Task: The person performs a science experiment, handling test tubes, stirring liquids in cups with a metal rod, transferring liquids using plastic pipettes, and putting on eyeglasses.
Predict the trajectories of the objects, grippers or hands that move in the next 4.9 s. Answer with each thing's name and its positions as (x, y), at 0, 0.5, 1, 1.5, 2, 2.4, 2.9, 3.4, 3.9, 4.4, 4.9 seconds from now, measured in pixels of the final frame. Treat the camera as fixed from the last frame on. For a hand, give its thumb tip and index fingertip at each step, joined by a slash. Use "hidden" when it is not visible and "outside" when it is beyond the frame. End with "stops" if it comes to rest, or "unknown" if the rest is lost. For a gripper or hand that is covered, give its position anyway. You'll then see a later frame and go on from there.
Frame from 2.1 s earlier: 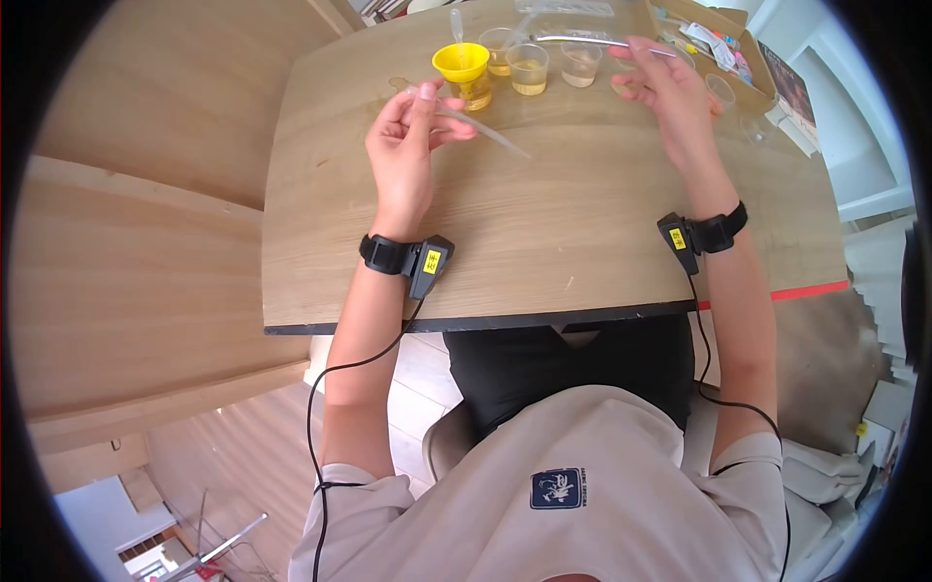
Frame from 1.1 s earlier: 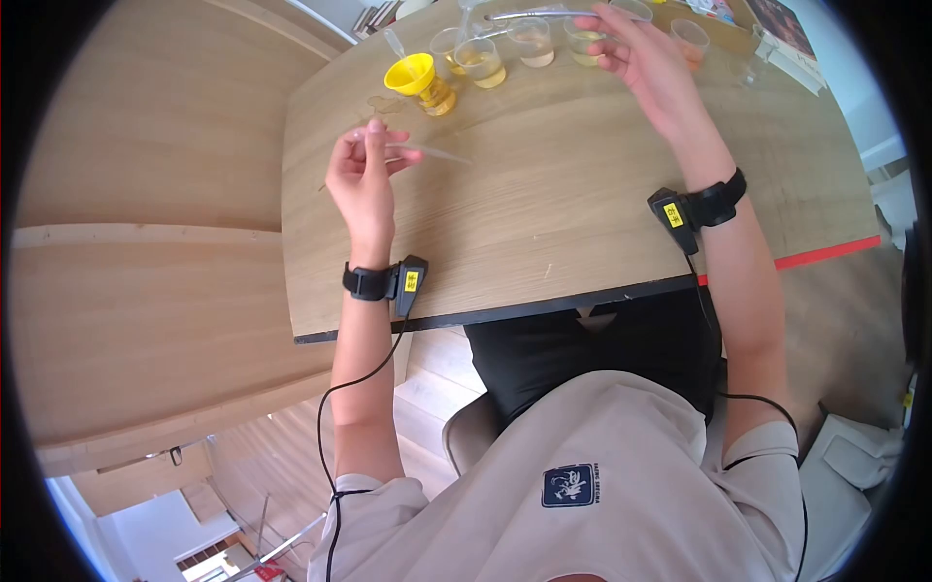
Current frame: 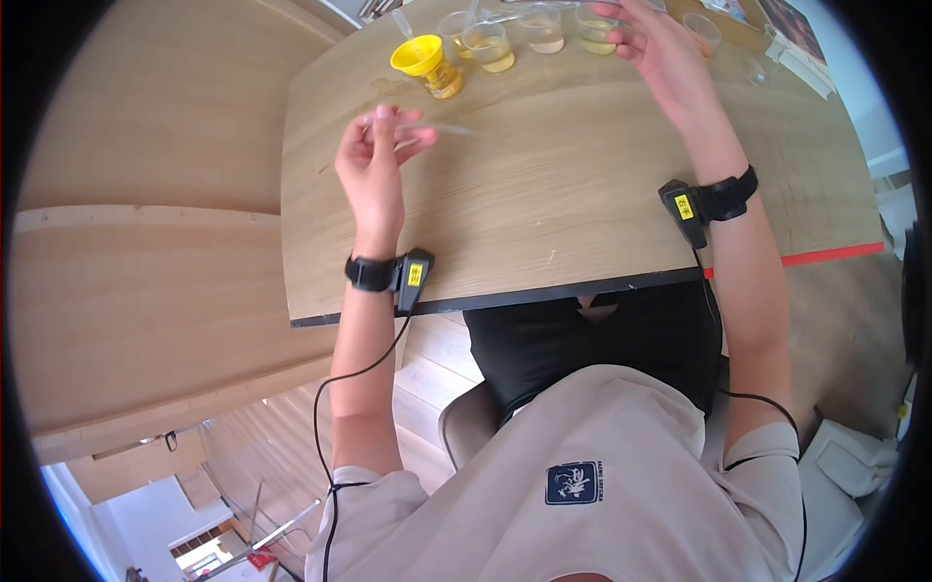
clear plastic pipette: (415, 125) (394, 162) (430, 106) (404, 113) (477, 85) (475, 139) (400, 131) (486, 95) (426, 188) (400, 155) (486, 104)
left hand: (383, 110)/(396, 110) (355, 141)/(367, 141) (402, 92)/(417, 94) (371, 98)/(387, 101) (445, 72)/(460, 75) (447, 117)/(462, 120) (365, 129)/(377, 125) (465, 95)/(473, 90) (387, 182)/(397, 169) (376, 165)/(380, 160) (478, 107)/(474, 104)

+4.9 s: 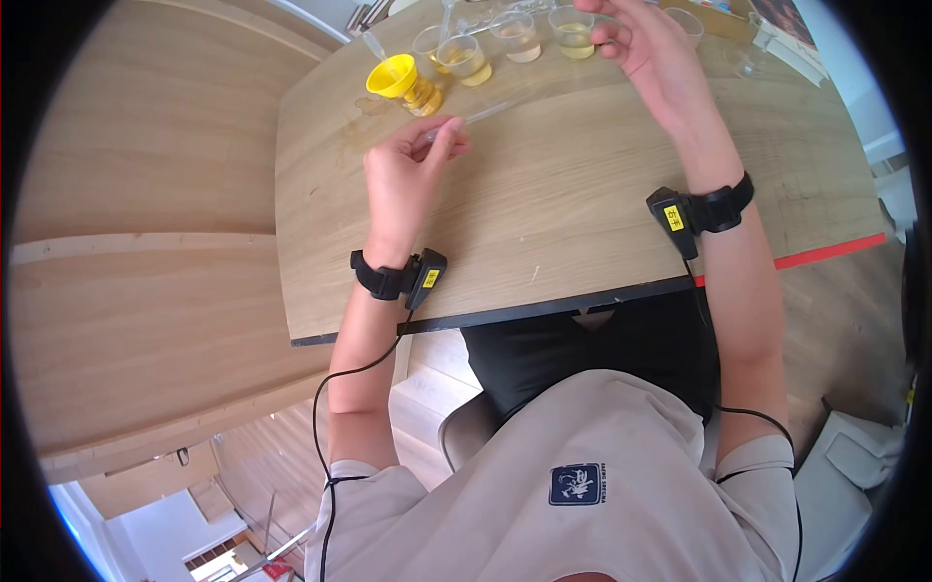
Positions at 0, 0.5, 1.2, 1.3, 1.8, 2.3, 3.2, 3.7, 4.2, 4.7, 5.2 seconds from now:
clear plastic pipette: (463, 122) (425, 212) (418, 139) (442, 126) (486, 204) (396, 191) (475, 218) (409, 184) (510, 137) (450, 238) (414, 172)
left hand: (454, 127)/(452, 122) (391, 215)/(398, 212) (411, 143)/(402, 150) (437, 131)/(426, 139) (463, 218)/(456, 217) (384, 201)/(376, 216) (452, 235)/(445, 237) (397, 198)/(393, 208) (500, 142)/(489, 143) (433, 252)/(425, 254) (403, 184)/(398, 200)

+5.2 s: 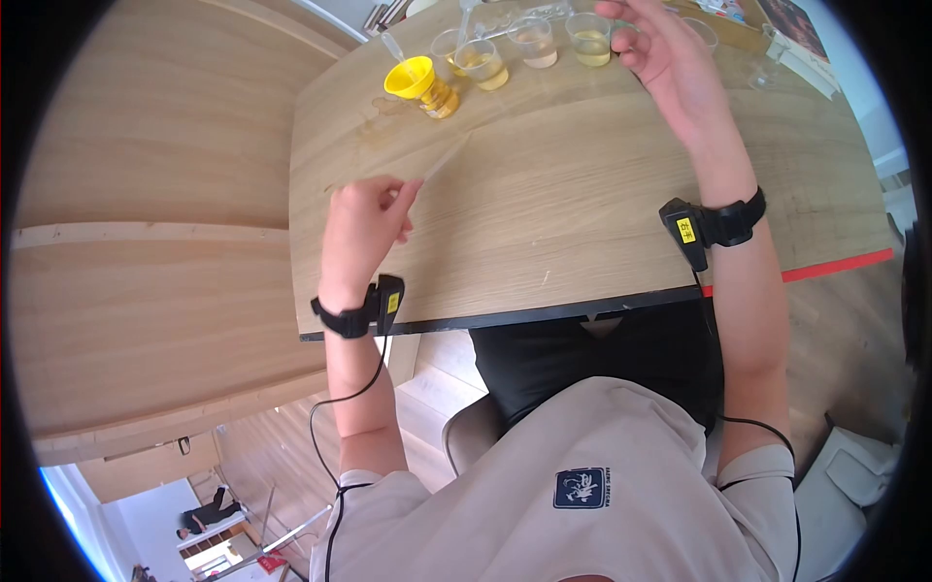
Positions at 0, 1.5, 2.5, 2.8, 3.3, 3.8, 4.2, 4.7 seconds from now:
clear plastic pipette: (428, 173) (446, 159) (374, 135) (373, 133) (376, 127) (381, 132) stops
metal stirring rod: hidden hidden (513, 27) (511, 25) (501, 28) (491, 42) (501, 25) (515, 23)
left hand: (418, 185)/(412, 200) (435, 168)/(431, 177) (351, 148)/(355, 137) (354, 146)/(354, 136) (343, 143)/(354, 135) (348, 147)/(359, 139) (350, 148)/(358, 141) (355, 145)/(363, 138)
right hand: outside outside/(600, 2) (521, 22)/(515, 20) (521, 27)/(513, 20) (516, 28)/(513, 22) (486, 34)/(494, 34) (503, 9)/(508, 7) (521, 7)/(521, 6)

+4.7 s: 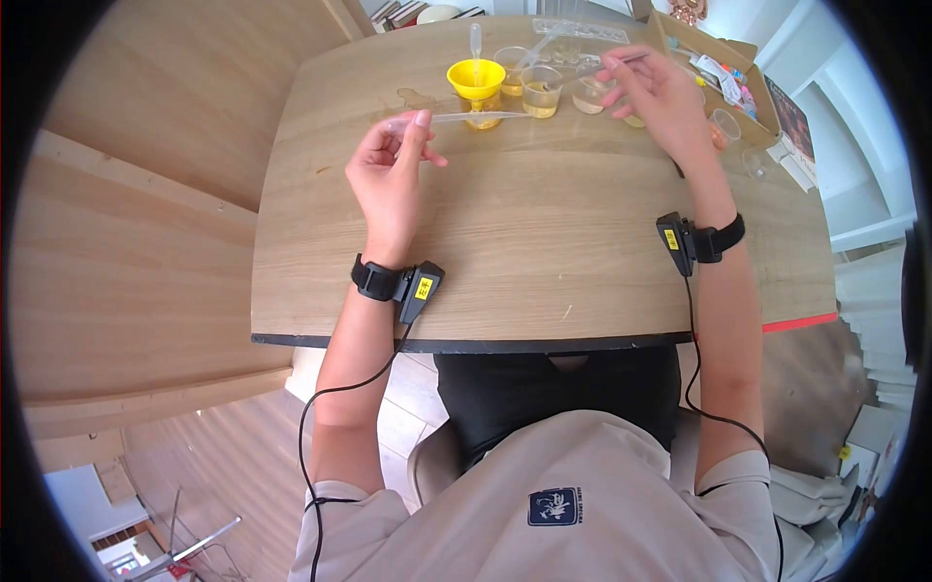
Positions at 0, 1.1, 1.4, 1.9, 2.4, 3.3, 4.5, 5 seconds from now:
clear plastic pipette: (457, 118) (494, 81) (565, 58) (572, 59) (562, 51) (566, 53) (557, 65) (582, 70)
metal stirring rod: (600, 68) (643, 67) (659, 65) (656, 68) (653, 77) (655, 76) (669, 92) (572, 92)
left hand: (423, 118)/(425, 116) (465, 83)/(462, 76) (550, 54)/(540, 52) (555, 51)/(546, 53) (550, 43)/(540, 44) (557, 40)/(547, 40) (540, 88)/(527, 73) (540, 91)/(531, 87)
right hand: (615, 60)/(607, 57) (665, 60)/(657, 55) (670, 69)/(662, 64) (673, 71)/(662, 66) (675, 74)/(664, 67) (674, 72)/(661, 68) (673, 108)/(670, 79) (590, 137)/(576, 100)

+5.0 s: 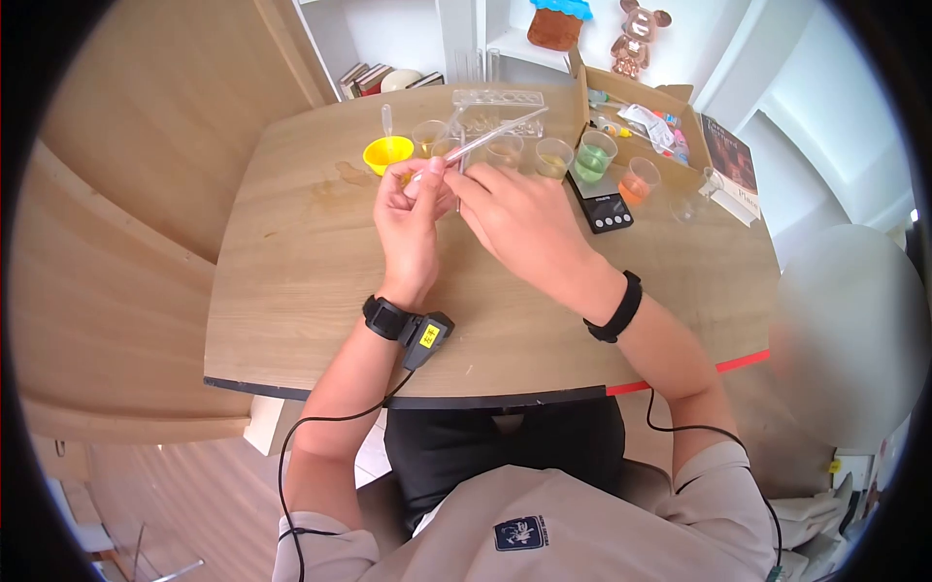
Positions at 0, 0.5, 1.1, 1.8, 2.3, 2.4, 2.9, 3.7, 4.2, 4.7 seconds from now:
clear plastic pipette: (475, 143) (448, 142) (455, 148) (442, 146) (440, 144) (440, 144) (442, 140) (429, 146) (462, 156) (436, 151)
metal stirring rod: (462, 166) (452, 160) (448, 187) (438, 187) (434, 185) (435, 186) (437, 188) (435, 197) (478, 209) (562, 165)
plastic cup of green liquid: (594, 156) (594, 156) (592, 157) (533, 117) (530, 143) stops
plastic cup of orange liquid: (638, 182) (638, 182) (638, 182) hidden hidden hidden (638, 183) (488, 214) stops
left hand: (434, 168)/(429, 164) (426, 160)/(419, 158) (430, 169)/(422, 166) (422, 167)/(411, 167) (421, 166)/(408, 164) (421, 166)/(409, 166) (421, 165)/(413, 164) (403, 169)/(396, 170) (428, 180)/(417, 173) (403, 167)/(391, 161)
right hand: (477, 208)/(461, 175) (605, 170)/(592, 112) (590, 164)/(606, 135) (526, 120)/(546, 86) (526, 142)/(545, 100) (532, 140)/(549, 98) (631, 178)/(664, 156) (472, 243)/(500, 186) (479, 217)/(469, 185) (581, 159)/(574, 152)

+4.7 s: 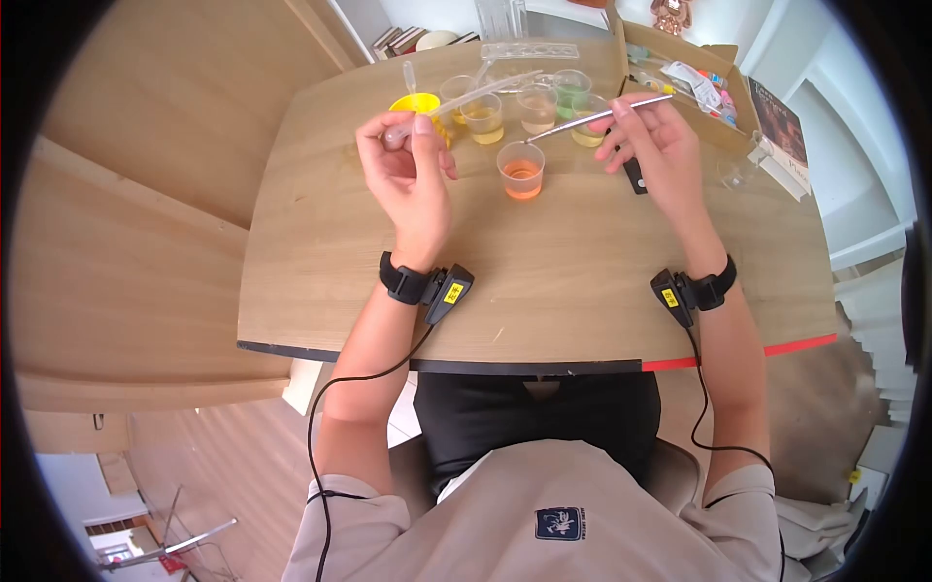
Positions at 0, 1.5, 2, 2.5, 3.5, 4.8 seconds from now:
clear plastic pipette: (457, 102) (516, 96) (566, 66) (571, 74) (589, 70) (585, 71)
metal stirring rod: (597, 116) (483, 140) (439, 130) (447, 126) (446, 112) (451, 116)
left hand: (422, 120)/(410, 115) (510, 166)/(461, 99) (450, 131)/(451, 104) (452, 129)/(453, 114) (440, 123)/(436, 99) (443, 126)/(441, 107)
right hand: (618, 109)/(610, 103) (549, 96)/(537, 69) (573, 62)/(572, 60) (593, 66)/(593, 58) (604, 65)/(622, 65) (596, 64)/(601, 63)

